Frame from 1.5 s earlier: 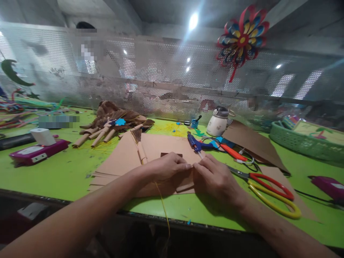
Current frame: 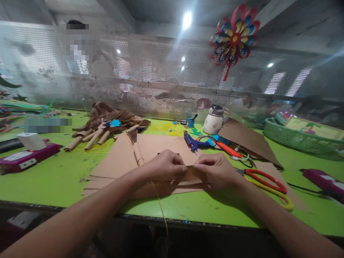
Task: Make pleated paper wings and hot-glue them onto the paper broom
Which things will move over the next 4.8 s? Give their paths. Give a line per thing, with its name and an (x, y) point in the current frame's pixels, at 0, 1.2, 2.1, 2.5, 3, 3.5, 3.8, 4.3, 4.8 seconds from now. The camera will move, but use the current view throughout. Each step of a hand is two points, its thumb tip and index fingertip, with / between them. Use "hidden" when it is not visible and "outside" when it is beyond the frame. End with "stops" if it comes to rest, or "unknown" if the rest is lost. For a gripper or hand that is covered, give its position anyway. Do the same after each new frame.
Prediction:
small brown paper sheet with pleats: (190, 174) (199, 183) (188, 179) (187, 179) (187, 178) (188, 177) (191, 178) (187, 178) (185, 172)
left hand: (186, 169)/(184, 176) (195, 180)/(196, 179) (182, 170)/(184, 173) (184, 172)/(185, 172) (179, 171)/(180, 174) (174, 174)/(177, 175) (181, 178)/(180, 178) (178, 170)/(180, 173) (185, 167)/(179, 174)
right hand: (195, 167)/(196, 172) (203, 180)/(198, 175) (190, 172)/(190, 175) (190, 172)/(191, 175) (196, 172)/(194, 175) (199, 172)/(198, 176) (201, 175)/(200, 178) (198, 176)/(199, 181) (197, 170)/(194, 172)

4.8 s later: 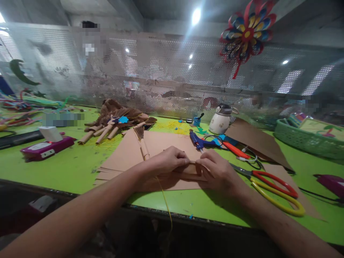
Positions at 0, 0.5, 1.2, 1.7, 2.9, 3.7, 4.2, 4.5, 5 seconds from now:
small brown paper sheet with pleats: (190, 169) (196, 171) (196, 169) (196, 170) (192, 176) (194, 177) (194, 176) stops
left hand: (190, 164)/(184, 171) (192, 167)/(192, 171) (190, 164)/(186, 168) (192, 164)/(189, 169) (190, 169)/(192, 171) (189, 171)/(190, 175) (187, 168)/(187, 173) (184, 169)/(187, 174) (185, 173)/(187, 175)
right hand: (202, 168)/(199, 170) (201, 166)/(204, 172) (204, 163)/(210, 171) (210, 159)/(214, 168) (196, 169)/(194, 173) (196, 171)/(194, 175) (203, 171)/(201, 176) (207, 171)/(204, 176) (209, 172)/(207, 176)

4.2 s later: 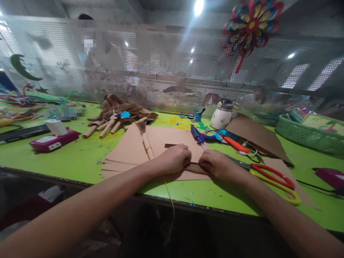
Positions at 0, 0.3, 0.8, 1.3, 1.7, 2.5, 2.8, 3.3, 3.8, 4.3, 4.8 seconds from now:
small brown paper sheet with pleats: (194, 168) (195, 166) (196, 167) (197, 167) (195, 162) (193, 162) (193, 165) (196, 162) (196, 158) (198, 161) (198, 162)
left hand: (188, 160)/(187, 165) (185, 161)/(187, 165) (185, 164)/(187, 167) (188, 166)/(187, 167) (183, 161)/(189, 161) (197, 152)/(186, 163) (196, 159)/(194, 166) (193, 160)/(194, 162) (194, 157)/(195, 160) (194, 160)/(193, 164) (197, 160)/(192, 167)
right hand: (203, 163)/(201, 168) (206, 163)/(204, 168) (209, 164)/(206, 168) (213, 165)/(207, 169) (205, 161)/(200, 161) (202, 159)/(197, 161) (201, 160)/(196, 159) (203, 157)/(202, 162) (204, 156)/(200, 157) (204, 157)/(202, 160) (203, 158)/(204, 164)

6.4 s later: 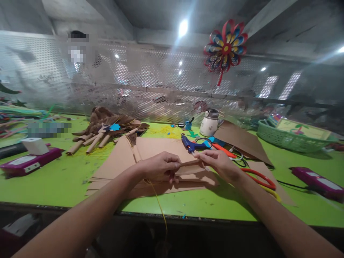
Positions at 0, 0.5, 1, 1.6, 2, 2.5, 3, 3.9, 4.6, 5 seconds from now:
small brown paper sheet with pleats: (189, 168) (190, 173) (188, 160) (188, 170) (184, 174) (185, 175) (184, 174) (185, 174) (186, 168) (185, 168)
left hand: (184, 167)/(177, 174) (188, 169)/(185, 175) (184, 163)/(187, 166) (183, 160)/(184, 165) (180, 170)/(180, 173) (181, 170)/(180, 173) (174, 172)/(178, 175) (171, 174)/(175, 175) (184, 165)/(176, 174) (185, 167)/(182, 171)
right hand: (199, 157)/(197, 162) (193, 164)/(200, 171) (192, 162)/(185, 155) (190, 170)/(189, 176) (189, 171)/(189, 176) (189, 171)/(190, 176) (193, 170)/(192, 175) (197, 174)/(199, 178) (194, 167)/(195, 173) (190, 168)/(187, 162)

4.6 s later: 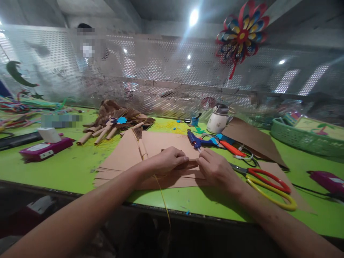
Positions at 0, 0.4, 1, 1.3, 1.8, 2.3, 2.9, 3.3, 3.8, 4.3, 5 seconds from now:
small brown paper sheet with pleats: (191, 164) (191, 164) (193, 165) (193, 166) (194, 166) (194, 165) (194, 165) (205, 171) (195, 170) (190, 172) (190, 172)
left hand: (189, 160)/(180, 169) (190, 163)/(187, 166) (189, 168)/(188, 166) (195, 174)/(189, 169) (191, 169)/(185, 169) (191, 163)/(187, 168) (190, 164)/(183, 168) (198, 170)/(197, 177) (191, 160)/(192, 165) (185, 168)/(187, 169) (187, 167)/(188, 170)
right hand: (200, 163)/(200, 169) (195, 164)/(192, 158) (199, 163)/(198, 166) (198, 164)/(197, 168) (200, 162)/(200, 167) (202, 160)/(204, 165) (204, 159)/(200, 156) (206, 172)/(199, 166) (198, 169)/(195, 174) (193, 168)/(191, 171) (192, 170)/(192, 172)

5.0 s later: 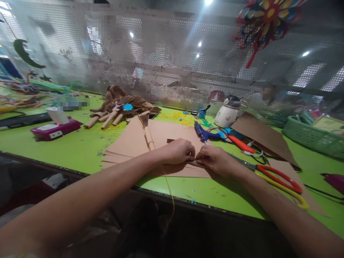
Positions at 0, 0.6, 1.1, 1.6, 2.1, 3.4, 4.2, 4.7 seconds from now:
small brown paper sheet with pleats: (195, 163) (195, 162) (197, 161) (196, 162) (197, 163) (197, 152) (200, 149) (199, 144)
left hand: (192, 158)/(193, 160) (190, 157)/(190, 162) (186, 155)/(186, 160) (187, 159)/(184, 161) (187, 161)/(184, 163) (194, 156)/(191, 157) (199, 151)/(192, 155) (194, 144)/(187, 151)
right hand: (198, 160)/(197, 163) (201, 160)/(202, 166) (208, 162)/(206, 165) (207, 164)/(208, 168) (206, 167)/(208, 172) (200, 153)/(198, 156) (205, 148)/(205, 150) (210, 142)/(209, 147)

